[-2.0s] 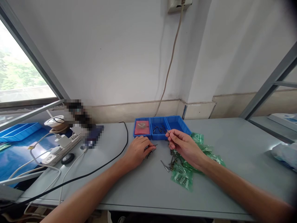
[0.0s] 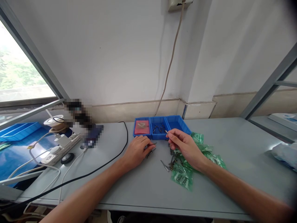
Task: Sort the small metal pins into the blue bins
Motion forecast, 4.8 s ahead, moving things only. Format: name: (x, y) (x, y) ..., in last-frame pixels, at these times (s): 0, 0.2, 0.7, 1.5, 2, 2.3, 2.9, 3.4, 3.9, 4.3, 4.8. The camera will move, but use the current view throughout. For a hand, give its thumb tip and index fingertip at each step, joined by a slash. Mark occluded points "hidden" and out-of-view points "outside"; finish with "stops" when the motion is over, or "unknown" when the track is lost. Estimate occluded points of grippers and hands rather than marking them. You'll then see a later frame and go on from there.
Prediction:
small metal pin: (167, 132) (167, 132) (166, 134) (170, 130) (170, 131) (173, 128) (172, 130) (170, 133) (169, 132) (170, 130) (165, 136)
right hand: (168, 133)/(169, 139) (169, 132)/(169, 139) (167, 136)/(168, 140) (171, 130)/(169, 135) (170, 132)/(172, 134) (174, 129)/(173, 132) (173, 130)/(171, 133) (169, 133)/(171, 137) (170, 132)/(169, 135) (171, 130)/(170, 134) (165, 138)/(168, 140)

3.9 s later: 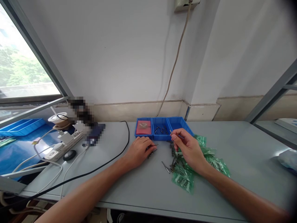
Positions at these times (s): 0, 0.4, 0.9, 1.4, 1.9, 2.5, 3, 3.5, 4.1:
right hand: (172, 134)/(171, 137) (173, 131)/(172, 136) (167, 139)/(170, 141) (171, 134)/(170, 140) stops

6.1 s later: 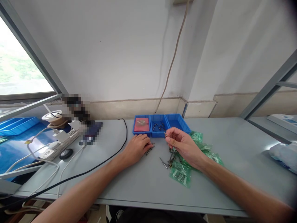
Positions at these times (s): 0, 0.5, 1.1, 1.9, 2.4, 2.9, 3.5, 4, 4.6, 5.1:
small metal pin: hidden hidden hidden hidden (157, 148) (168, 135) (165, 136) (167, 135) stops
left hand: (153, 146)/(148, 147) (152, 145)/(148, 147) (153, 143)/(150, 145) (156, 149)/(155, 150) (156, 149)/(154, 150) (153, 144)/(152, 145) stops
right hand: (165, 137)/(167, 137) (167, 135)/(165, 137) (166, 132)/(167, 133) (160, 144)/(160, 148) (159, 147)/(161, 151) (165, 133)/(170, 137) (166, 132)/(166, 138) (166, 132)/(169, 138) stops

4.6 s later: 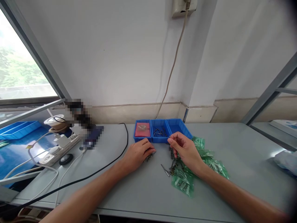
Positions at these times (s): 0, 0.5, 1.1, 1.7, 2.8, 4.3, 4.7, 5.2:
left hand: (154, 150)/(153, 151) (155, 151)/(154, 151) (155, 152)/(155, 151) (156, 151)/(151, 152) (156, 151)/(148, 154) stops
right hand: (168, 138)/(171, 143) (169, 136)/(171, 142) (168, 137)/(166, 139) (169, 137)/(167, 141) (169, 137)/(168, 141) (167, 142)/(172, 143) (169, 138)/(170, 142) (171, 138)/(169, 140)

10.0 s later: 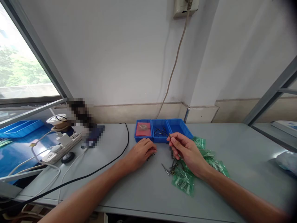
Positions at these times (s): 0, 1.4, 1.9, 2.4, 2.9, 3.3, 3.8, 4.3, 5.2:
left hand: (156, 150)/(155, 152) (153, 147)/(155, 148) (153, 146)/(154, 148) (152, 146)/(155, 147) (152, 145)/(154, 146) (151, 144)/(154, 145) (151, 145)/(156, 145) (150, 143)/(154, 144) (148, 144)/(154, 143)

